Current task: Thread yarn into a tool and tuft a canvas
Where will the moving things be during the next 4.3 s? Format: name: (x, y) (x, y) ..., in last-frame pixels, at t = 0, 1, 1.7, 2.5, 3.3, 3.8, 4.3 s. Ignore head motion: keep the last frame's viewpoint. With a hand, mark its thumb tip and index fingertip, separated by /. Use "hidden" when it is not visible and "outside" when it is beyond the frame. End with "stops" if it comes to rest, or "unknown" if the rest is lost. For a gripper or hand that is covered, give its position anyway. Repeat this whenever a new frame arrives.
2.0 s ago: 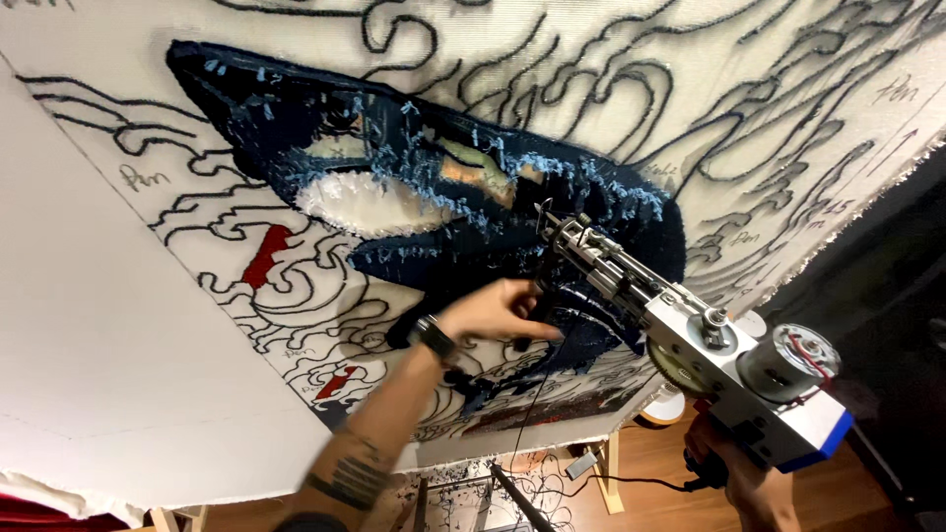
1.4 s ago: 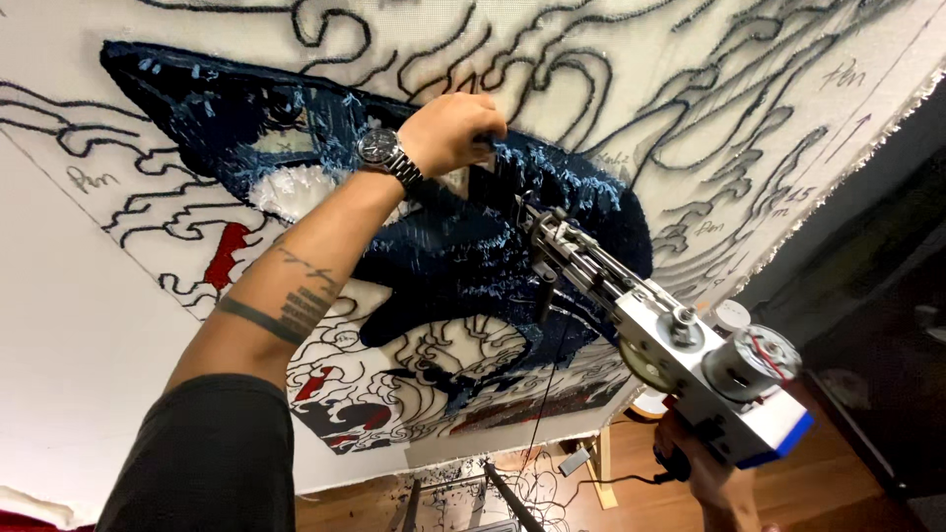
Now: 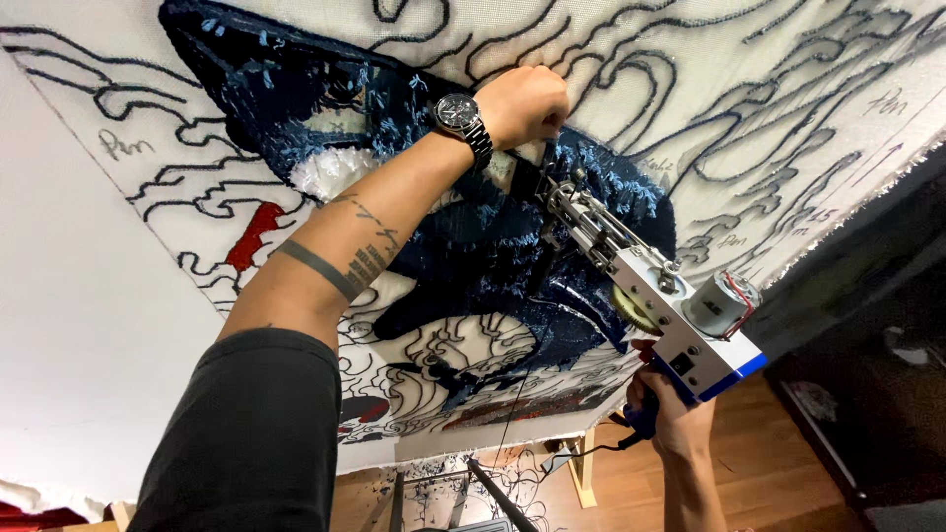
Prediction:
silver and blue tufting gun: (658, 303) (674, 311) (668, 299) (675, 301) stops
left hand: (550, 129)/(542, 129) (554, 125)/(552, 134) (549, 120)/(543, 132) (554, 119)/(549, 131) (553, 118)/(551, 128) (554, 119)/(549, 128) (545, 162)/(542, 138)
right hand: (644, 367)/(644, 349) (662, 381)/(656, 354) (652, 370)/(658, 349) (658, 372)/(646, 351) (660, 372)/(658, 366) (661, 369)/(649, 350) (668, 372)/(654, 354)

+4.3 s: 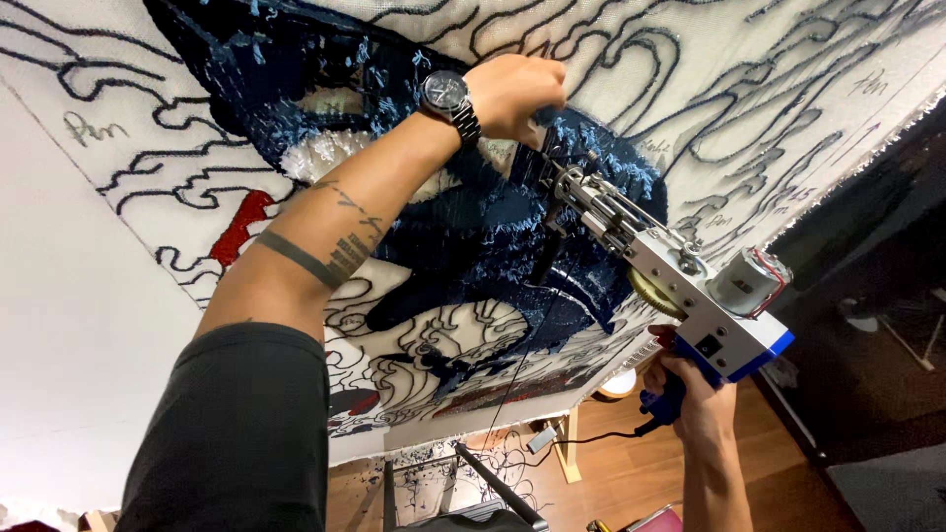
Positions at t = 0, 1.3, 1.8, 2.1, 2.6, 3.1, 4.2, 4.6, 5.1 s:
silver and blue tufting gun: (678, 287) (681, 289) (672, 280) (672, 280) (643, 266) (648, 249) (629, 253) (629, 248) (637, 232)
dark yarn strand: (534, 337) (536, 340) (528, 337) (528, 336) (523, 331) (509, 330) (513, 350) (513, 348) hidden
left hand: (539, 147)/(536, 122) (562, 111)/(540, 116) (557, 110)/(541, 115) (558, 106)/(540, 115) (548, 99)/(537, 113) (522, 83)/(518, 104) (521, 207)/(498, 231) (520, 199)/(490, 220) (522, 186)/(495, 209)
right hand: (666, 353)/(652, 337) (669, 359)/(659, 345) (661, 352)/(648, 331) (659, 349)/(653, 341) (644, 344)/(663, 327) (633, 319)/(627, 315) (613, 320)/(615, 303) (611, 315)/(616, 302) (621, 303)/(616, 292)

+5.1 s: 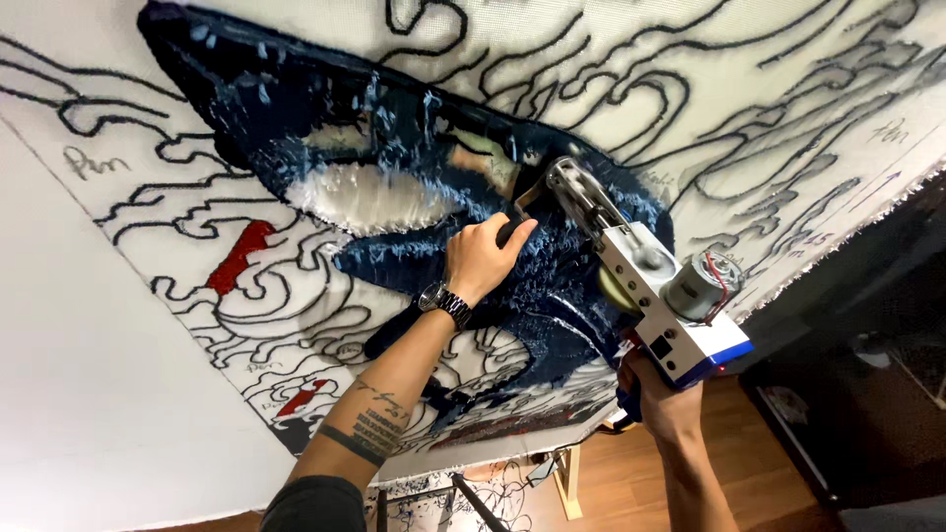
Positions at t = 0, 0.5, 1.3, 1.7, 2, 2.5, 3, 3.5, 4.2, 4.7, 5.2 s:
silver and blue tufting gun: (649, 278) (663, 279) (723, 333) (687, 322) (677, 312) (670, 303) (642, 291) (620, 291) (603, 292) (641, 292) (595, 292)
dark yarn strand: hidden hidden (559, 380) (565, 390) (547, 386) (541, 386) (517, 376) (512, 381) (535, 379) (511, 390) (525, 387)
left hand: (531, 225)/(501, 246) (540, 225)/(505, 247) (559, 145)/(538, 141) (559, 142)/(540, 141) (559, 143)/(538, 142) (560, 142)/(538, 140) (555, 140)/(537, 141) (550, 142)/(532, 137) (545, 141)/(528, 132) stops
right hand: (631, 351)/(626, 338) (646, 348)/(649, 331) (713, 416)/(717, 434) (682, 398)/(672, 368) (670, 389)/(667, 365) (668, 375)/(664, 351) (640, 369)/(647, 366) (623, 371)/(642, 347) (610, 372)/(630, 355) (618, 355)/(600, 347) (605, 370)/(605, 355)

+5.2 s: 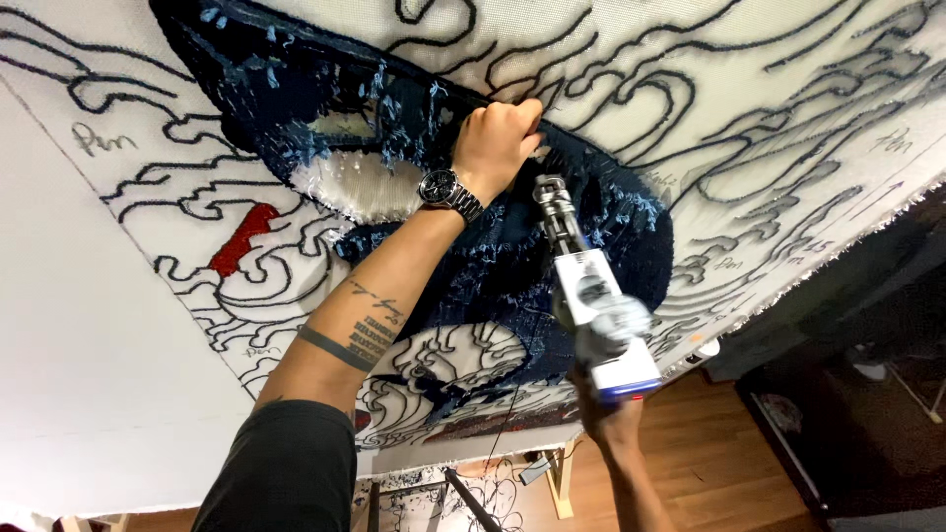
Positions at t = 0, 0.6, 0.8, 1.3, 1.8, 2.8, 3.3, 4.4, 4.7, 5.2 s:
silver and blue tufting gun: (591, 290) (617, 289) (616, 288) (619, 285) (627, 277) (675, 306) (698, 334) (670, 309) (651, 297) (646, 289)
dark yarn strand: (519, 381) (531, 377) (525, 377) (528, 374) (528, 371) (550, 385) (546, 394) (532, 386) (534, 385) (529, 378)
left hand: (541, 138)/(523, 129) (540, 136)/(525, 126) (538, 135)/(523, 125) (536, 130)/(519, 122) (535, 126)/(517, 119) (549, 148)/(526, 129) (546, 179)/(541, 148) (565, 149)/(537, 134) (561, 144)/(536, 130) (550, 138)/(534, 126)
right hand: (599, 367)/(599, 352) (592, 364)/(598, 344) (593, 362)/(597, 343) (595, 361)/(595, 347) (604, 358)/(606, 340) (653, 391)/(659, 371) (673, 416)/(679, 399) (658, 388)/(654, 356) (643, 378)/(650, 368) (621, 365)/(615, 357)

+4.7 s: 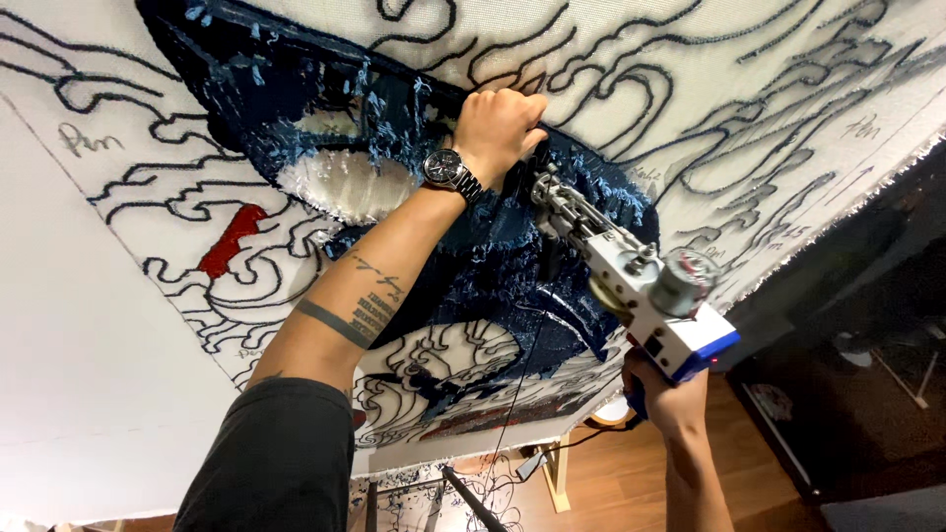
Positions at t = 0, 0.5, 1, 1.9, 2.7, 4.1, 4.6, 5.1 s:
silver and blue tufting gun: (636, 284) (631, 275) (617, 275) (608, 272) (626, 256) (684, 305) (717, 322) (736, 336)
dark yarn strand: (525, 372) (520, 366) (512, 362) (515, 361) (514, 358) (543, 376) (579, 376) (601, 387)
left hand: (546, 137)/(521, 123) (535, 132)/(519, 120) (536, 132)/(520, 122) (528, 120)/(515, 111) (528, 118)/(515, 111) (544, 164)/(545, 140) (565, 129)/(568, 129) (604, 155)/(596, 163)
right hand: (630, 362)/(636, 352) (609, 350)/(602, 343) (593, 357)/(586, 331) (593, 350)/(598, 331) (602, 343)/(609, 317) (661, 388)/(658, 353) (685, 413)/(691, 379) (706, 433)/(703, 397)

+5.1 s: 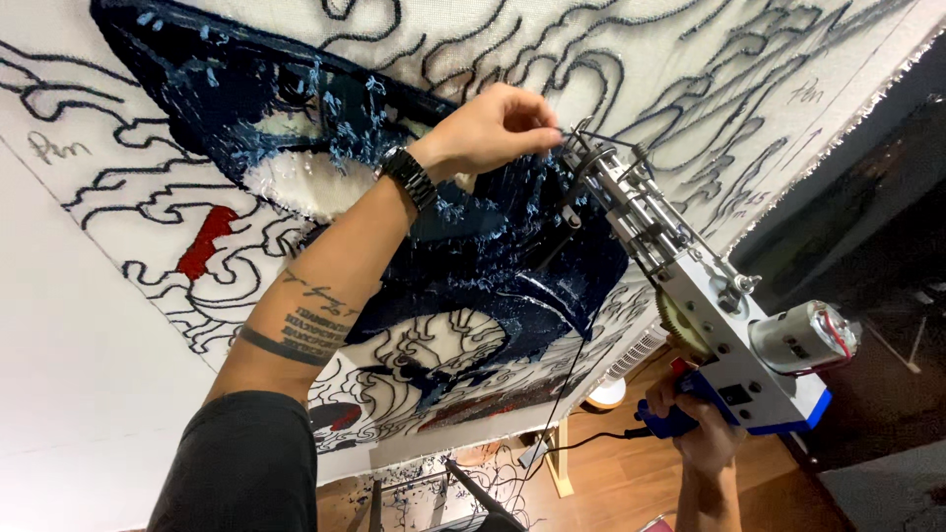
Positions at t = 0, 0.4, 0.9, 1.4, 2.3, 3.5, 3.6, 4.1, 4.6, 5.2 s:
silver and blue tufting gun: (704, 304) (718, 315) (707, 330) (705, 345) (705, 346) (683, 353) (677, 357) (655, 364) (630, 380) (529, 366)
dark yarn strand: (573, 359) (599, 352) (620, 316) (620, 340) (615, 349) (564, 366) (551, 375) (525, 388) (508, 403) (452, 405)
left hand: (561, 139)/(555, 148) (507, 151)/(506, 163) (637, 352)/(617, 303) (613, 355)/(627, 350) (609, 378)/(620, 369) (548, 345)/(530, 345) (558, 343)/(536, 323) (553, 341)/(544, 332) (528, 346)/(530, 344) (442, 348)/(443, 367)
right hand: (680, 398)/(676, 365) (703, 413)/(692, 368) (696, 427)/(680, 372) (701, 443)/(681, 385) (696, 443)/(675, 382) (692, 456)/(677, 425) (690, 459)/(673, 426) (683, 455)/(661, 423) (667, 464)/(643, 434) (621, 329)/(611, 302)

